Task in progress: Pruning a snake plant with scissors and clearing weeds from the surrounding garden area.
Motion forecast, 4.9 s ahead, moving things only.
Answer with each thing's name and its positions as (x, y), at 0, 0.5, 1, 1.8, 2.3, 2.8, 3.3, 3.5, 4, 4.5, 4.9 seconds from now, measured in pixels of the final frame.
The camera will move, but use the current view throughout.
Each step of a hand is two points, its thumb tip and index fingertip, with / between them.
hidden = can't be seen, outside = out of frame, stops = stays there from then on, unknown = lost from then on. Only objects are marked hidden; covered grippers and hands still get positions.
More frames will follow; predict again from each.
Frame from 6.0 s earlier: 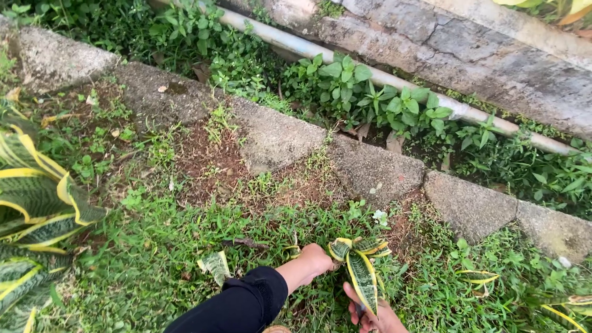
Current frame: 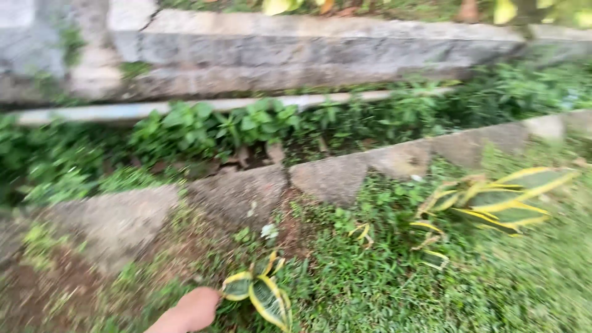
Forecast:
grey-handled scissors: hidden outside (511, 302) (473, 264) (472, 260) (456, 260) (458, 260) (453, 260) (481, 297) (512, 331) (509, 316)
bunch of dried leaves and weeds: hidden (221, 241) (515, 188) (526, 225) (558, 235) (556, 232) (559, 229) (561, 231) (505, 256) outside outside
left hand: (208, 312)/(213, 304) (215, 254)/(220, 250) (343, 211)/(337, 217) (438, 253)/(432, 250) (446, 260)/(438, 253) (446, 256)/(439, 255) (448, 254)/(441, 251) (444, 253)/(439, 251) (405, 270)/(402, 276) outside (469, 307)/(455, 310)

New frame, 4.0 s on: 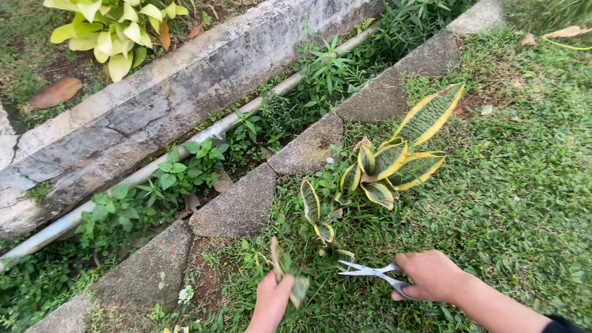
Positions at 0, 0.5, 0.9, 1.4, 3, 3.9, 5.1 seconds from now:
grey-handled scissors: (377, 272) (425, 293) (414, 279) (429, 293) (430, 284) (430, 291) (366, 306)
bunch of dried leaves and weeds: (287, 273) outside outside outside hidden hidden hidden
left hand: (293, 279)/(297, 285) outside/(405, 312) (355, 298)/(348, 304) (320, 277)/(328, 253) outside (252, 277)/(254, 284) (264, 269)/(269, 276)
right hand: (393, 300)/(405, 272) (439, 321)/(453, 298) (423, 311)/(447, 293) (437, 324)/(455, 303) (447, 299)/(456, 299) (454, 308)/(456, 306) (388, 326)/(395, 319)

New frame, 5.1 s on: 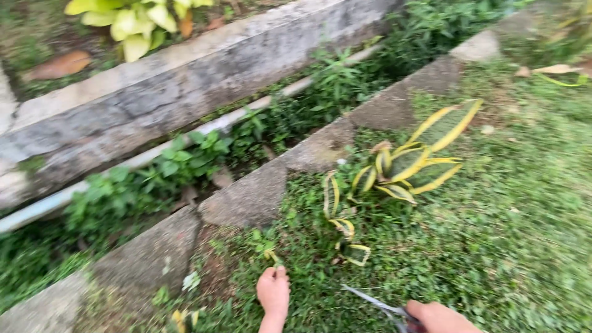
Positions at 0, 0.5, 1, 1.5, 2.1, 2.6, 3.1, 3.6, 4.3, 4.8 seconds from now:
grey-handled scissors: (387, 308) (360, 309) (314, 274) (278, 263) (300, 287) (304, 286) (291, 279) (290, 278) (487, 289) (430, 262)
small green snake plant leaf piece: (276, 262) (279, 265) (281, 265) (282, 268) (277, 265) (276, 264) (273, 262) (269, 272) hidden hidden
left hand: (282, 267)/(286, 274) (279, 269)/(282, 272) (281, 273)/(283, 277) (280, 275)/(281, 278) (274, 270)/(275, 277) (271, 269)/(272, 277) (270, 268)/(272, 276) (270, 276)/(270, 278) (420, 332)/(420, 324) (364, 254)/(357, 265)
right hand: (409, 328)/(415, 322) (362, 330)/outside (317, 301)/(347, 288) (301, 247)/(299, 233) (303, 291)/(325, 314) (309, 286)/(322, 315) (291, 279)/(307, 303) (290, 288)/(310, 296) (489, 310)/(509, 316) (435, 291)/(464, 277)

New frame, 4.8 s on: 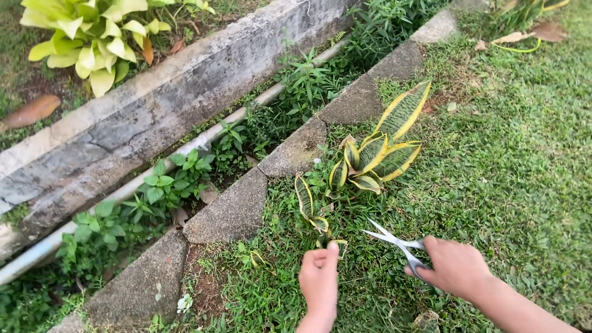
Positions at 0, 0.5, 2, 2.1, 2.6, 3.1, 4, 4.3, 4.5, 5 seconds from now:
grey-handled scissors: (399, 243) (363, 229) (329, 225) (330, 224) (341, 229) (325, 234) (431, 268) (380, 244) (368, 252) (337, 173)
left hand: (334, 245)/(330, 257) (322, 226)/(326, 235) (301, 243)/(309, 245) (301, 241)/(308, 244) (312, 240)/(314, 241) (311, 238)/(312, 242) (365, 231)/(363, 234) (299, 187)/(286, 185) (282, 194)/(279, 197) (291, 181)/(286, 178)
right hand: (405, 271)/(432, 254) (381, 253)/(393, 226) (354, 237)/(352, 209) (356, 237)/(353, 208) (361, 251)/(363, 217) (346, 254)/(350, 228) (431, 286)/(452, 292) (386, 251)/(393, 279) (363, 257)/(378, 276) (364, 184)/(365, 160)

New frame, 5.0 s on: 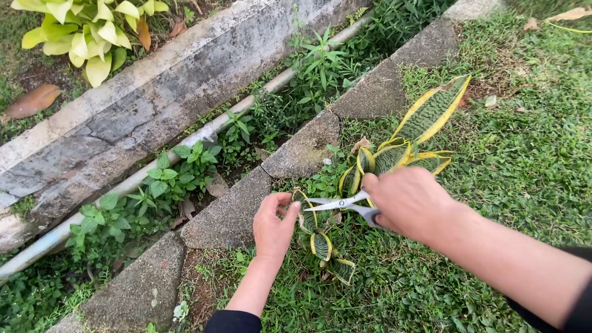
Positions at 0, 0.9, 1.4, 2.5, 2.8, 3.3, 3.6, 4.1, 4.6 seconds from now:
grey-handled scissors: (346, 203) (323, 198) hidden hidden hidden (316, 209) (321, 208) (345, 231) (431, 253)
thin dry strip of leaf edge: hidden hidden hidden hidden hidden (285, 217) (282, 229) (299, 223) (297, 258)
left hand: (293, 204)/(288, 200) (311, 210)/(309, 208) (311, 213)/(310, 210) (310, 214)/(308, 211) (308, 217)/(306, 214) (276, 209)/(272, 210) (265, 228)/(255, 211) (300, 222)/(298, 227) (305, 250)/(303, 258)
right hand: (379, 219)/(382, 190) (354, 194)/(344, 171) (340, 205)/(344, 189) (333, 201)/(337, 194) (338, 207)/(344, 203) (347, 214)/(349, 199) (348, 233)/(363, 205) (356, 266)/(392, 245) (432, 288)/(475, 280)

